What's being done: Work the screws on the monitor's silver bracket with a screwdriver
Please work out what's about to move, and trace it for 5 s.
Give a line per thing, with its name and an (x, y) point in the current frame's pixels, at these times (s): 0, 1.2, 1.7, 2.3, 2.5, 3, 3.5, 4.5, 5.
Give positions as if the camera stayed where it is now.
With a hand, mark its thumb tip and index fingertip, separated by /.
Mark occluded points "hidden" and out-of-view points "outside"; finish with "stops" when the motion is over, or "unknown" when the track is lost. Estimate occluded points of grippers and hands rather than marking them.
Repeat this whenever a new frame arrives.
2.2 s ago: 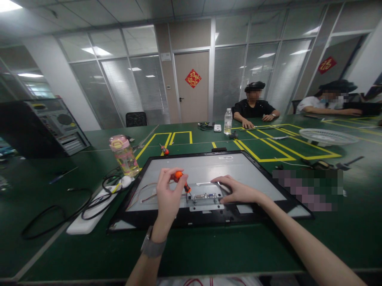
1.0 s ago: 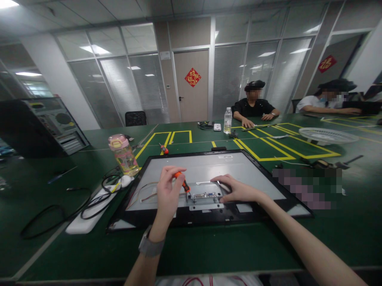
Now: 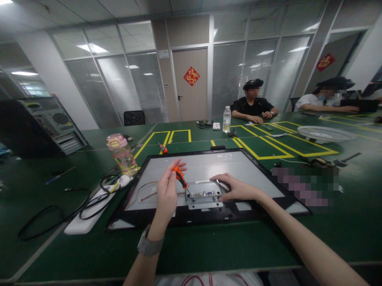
left hand: (176, 170)/(181, 161) (176, 173)/(183, 164) (179, 172)/(181, 168) (179, 174)/(182, 167) (180, 174)/(183, 166) (183, 176)/(185, 167) (182, 175)/(184, 165) (178, 175)/(182, 166) (184, 175)/(182, 164)

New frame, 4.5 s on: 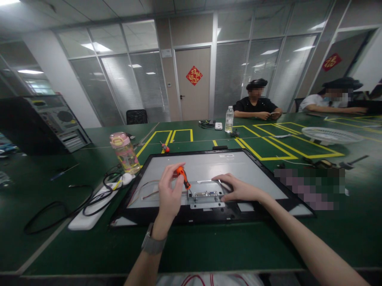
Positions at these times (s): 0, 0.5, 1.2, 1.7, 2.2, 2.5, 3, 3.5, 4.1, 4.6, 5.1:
orange and black screwdriver: (186, 183) (189, 182) (197, 181) (199, 182) (218, 180) (212, 180) (209, 180) stops
left hand: (180, 174)/(185, 165) (186, 174)/(185, 163) (191, 172)/(184, 168) (196, 174)/(189, 169) (221, 171)/(223, 169) (210, 167)/(217, 165) (205, 168)/(210, 159) (207, 170)/(212, 163) (199, 168)/(206, 159) (203, 169)/(209, 161) (204, 168)/(208, 163)

